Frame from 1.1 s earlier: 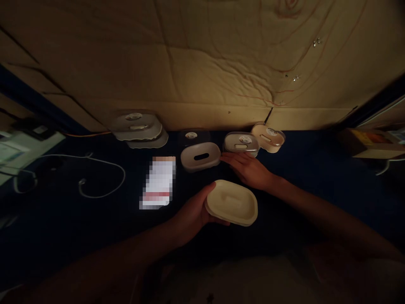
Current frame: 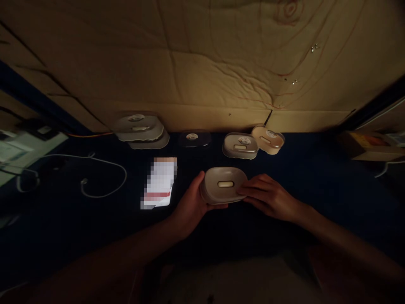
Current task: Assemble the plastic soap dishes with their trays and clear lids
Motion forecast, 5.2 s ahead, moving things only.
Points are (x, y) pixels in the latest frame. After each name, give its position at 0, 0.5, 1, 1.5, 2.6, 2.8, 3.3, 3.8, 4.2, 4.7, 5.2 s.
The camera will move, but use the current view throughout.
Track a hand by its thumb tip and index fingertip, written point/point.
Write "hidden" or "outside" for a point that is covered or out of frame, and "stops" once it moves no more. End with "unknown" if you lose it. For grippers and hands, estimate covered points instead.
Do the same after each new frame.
cream soap dish base: (225, 193) (232, 200) (230, 200) (228, 198) (225, 194) (217, 184) (201, 149) (205, 147) stops
grey slotted soap tray: (225, 185) (230, 194) (229, 195) (228, 192) (224, 188) (217, 177) (201, 144) (205, 143) stops
clear lid with sticker: (194, 139) (194, 139) (196, 146) (230, 164) (225, 184) (217, 174) (201, 141) (205, 140) stops
cream soap dish base: (267, 144) (267, 144) (267, 144) (267, 144) (267, 144) (267, 144) (267, 144) (267, 144) (274, 148) (226, 196) (231, 202)
peach slotted soap tray: (268, 140) (268, 140) (268, 140) (268, 140) (268, 140) (268, 140) (268, 140) (268, 140) (274, 144) (226, 189) (231, 195)
clear lid with sticker: (269, 138) (269, 138) (269, 138) (269, 138) (269, 138) (269, 138) (269, 138) (269, 138) (275, 141) (228, 186) (237, 167)
left hand: (206, 173)/(222, 175) (214, 179)/(226, 184) (213, 179)/(224, 182) (208, 174)/(223, 179) (208, 174)/(220, 174) (197, 166)/(210, 165) (197, 169)/(213, 173) (204, 172)/(216, 179) (214, 178)/(223, 186) (202, 172)/(221, 177) (209, 181)/(217, 182)
right hand: (246, 201)/(234, 191) (213, 160)/(202, 152) (196, 164)/(192, 149) (235, 187)/(228, 159) (235, 212)/(227, 183) (232, 190)/(221, 173) (211, 154)/(201, 143) (264, 148)/(268, 132) (268, 151)/(276, 137) (235, 218)/(228, 179) (242, 184)/(236, 162)

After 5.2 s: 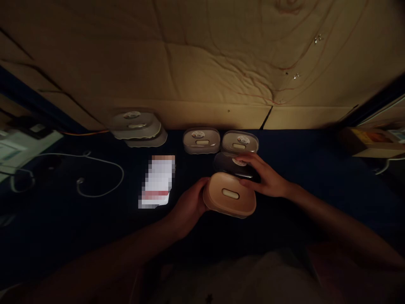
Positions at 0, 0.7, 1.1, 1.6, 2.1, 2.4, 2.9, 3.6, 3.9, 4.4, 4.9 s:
cream soap dish base: (230, 201) (240, 205) (242, 212) (242, 210) (243, 212) (248, 229) (237, 229) (230, 205) (229, 213) (231, 213) (225, 205)
peach slotted soap tray: (230, 194) (241, 198) (246, 204) (247, 203) (251, 182) (246, 180) (247, 178) (247, 178) (243, 180) (247, 178) (229, 194)
clear lid with sticker: (236, 165) (229, 155) stops
left hand: (208, 179)/(216, 180) (221, 205)/(225, 176) (236, 227)/(230, 177) (239, 227)/(227, 178) (229, 233)/(233, 194) (238, 267)/(239, 223) (208, 181)/(207, 206) (209, 179)/(233, 196) (220, 182)/(234, 199) (219, 183)/(237, 199) (213, 175)/(238, 185)
right hand: (242, 183)/(236, 160) (243, 223)/(227, 181) (248, 225)/(229, 190) (248, 229)/(227, 198) (248, 204)/(233, 181) (246, 203)/(232, 187) (247, 259)/(223, 226) (243, 237)/(227, 189) (248, 206)/(236, 187) (251, 202)/(239, 181) (236, 218)/(222, 201)

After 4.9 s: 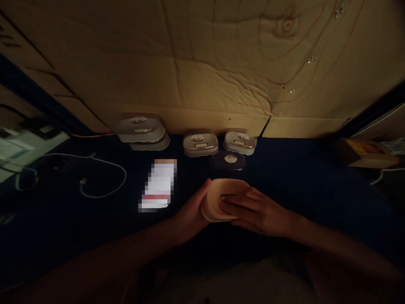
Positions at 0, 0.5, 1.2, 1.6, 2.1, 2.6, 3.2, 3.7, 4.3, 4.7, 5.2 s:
cream soap dish base: (225, 209) (223, 203) (225, 205) (223, 200) (222, 201) (235, 172) stops
peach slotted soap tray: (228, 198) (223, 194) (225, 198) (223, 194) (222, 194) (235, 167) stops
clear lid with sticker: (228, 160) (228, 160) (236, 169) (226, 188) (223, 190) (235, 164) stops
cream soap dish base: (240, 147) (240, 147) (240, 147) (240, 147) (240, 147) (240, 147) (240, 147) (251, 151) (251, 149) (256, 142) (226, 201)
grey slotted soap tray: (240, 143) (240, 143) (240, 143) (240, 143) (240, 143) (240, 143) (240, 143) (251, 147) (252, 145) (257, 138) (227, 196)
clear lid with sticker: (240, 140) (240, 140) (240, 140) (240, 140) (240, 140) (240, 140) (240, 140) (252, 145) (254, 142) (258, 135) (230, 193)
left hand: (213, 179)/(237, 190) (209, 180)/(224, 183) (212, 181)/(223, 185) (206, 175)/(226, 181) (204, 175)/(224, 180) (208, 179)/(224, 188) (215, 185)/(225, 198) (218, 187)/(225, 200) (219, 189)/(226, 200) (217, 186)/(227, 197) (207, 177)/(224, 181)
right hand: (235, 223)/(221, 205) (233, 215)/(220, 201) (240, 185)/(236, 167) (240, 209)/(233, 182) (235, 217)/(227, 183) (243, 183)/(237, 160) (256, 160)/(249, 147) (254, 161)/(259, 140) (256, 155)/(261, 139) (262, 149)/(268, 135) (239, 220)/(232, 177)

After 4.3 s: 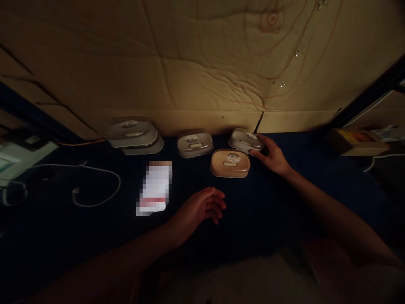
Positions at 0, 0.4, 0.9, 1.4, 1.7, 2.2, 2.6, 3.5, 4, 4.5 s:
cream soap dish base: (246, 146) (250, 139) (222, 199) (223, 205) stops
grey slotted soap tray: (246, 142) (250, 135) (222, 194) (223, 200) stops
clear lid with sticker: (247, 139) (251, 131) (225, 192) (227, 197) (230, 198) (229, 197) (228, 198) (227, 196) stops
left hand: (216, 188)/(223, 198) (214, 185)/(224, 196) (203, 177)/(220, 180) (211, 179)/(214, 183) (177, 165)/(151, 146) (177, 176)/(162, 159) (176, 176)/(158, 163) (177, 175)/(161, 160) (179, 173)/(159, 160) (208, 196)/(199, 159)
right hand: (251, 152)/(255, 135) (256, 146)/(262, 131) (238, 217)/(228, 175) (240, 222)/(226, 179) (241, 221)/(226, 180) stops

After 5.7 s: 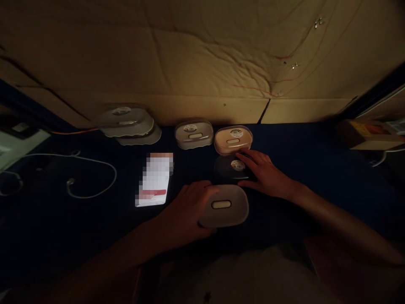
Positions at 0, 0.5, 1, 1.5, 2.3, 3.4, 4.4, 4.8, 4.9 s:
cream soap dish base: (223, 211) (227, 206) (229, 213) (240, 220) (229, 223) (227, 223) (217, 195) (202, 182) (199, 179)
grey slotted soap tray: (223, 205) (227, 199) (230, 196) (240, 183) (236, 179) (236, 179) (236, 179) (240, 176) (239, 176)
clear lid with sticker: (234, 167) (236, 165) (236, 165) (236, 165) (247, 154) (230, 153) stops
left hand: (211, 229)/(221, 194) (220, 224)/(223, 186) (220, 224)/(221, 174) (221, 223)/(232, 209) (225, 225)/(227, 195) (217, 201)/(216, 197) (193, 168)/(229, 184) (183, 162)/(206, 168) (177, 161)/(200, 164)
right hand: (238, 183)/(234, 154) (236, 222)/(219, 189) (240, 217)/(225, 190) (250, 204)/(236, 179) (256, 165)/(252, 146) (235, 242)/(227, 217) (251, 194)/(238, 185) (243, 194)/(231, 178) (243, 191)/(232, 181)

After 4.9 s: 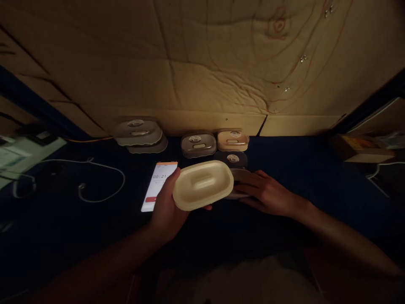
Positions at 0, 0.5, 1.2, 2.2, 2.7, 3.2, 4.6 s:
cream soap dish base: (203, 185) (210, 188) (218, 198) (219, 196) stops
grey slotted soap tray: (239, 184) (237, 167) (218, 191) stops
clear lid with sticker: (230, 160) (230, 160) (230, 160) (225, 181) (223, 188) stops
left hand: (183, 168)/(204, 172) (188, 168)/(212, 173) (208, 181)/(217, 179) (203, 175)/(221, 180) stops
right hand: (243, 199)/(233, 189) (251, 190)/(244, 177) (242, 185)/(233, 167) (239, 197)/(234, 173) (236, 213)/(227, 187) (237, 210)/(230, 183) (239, 210)/(229, 185)

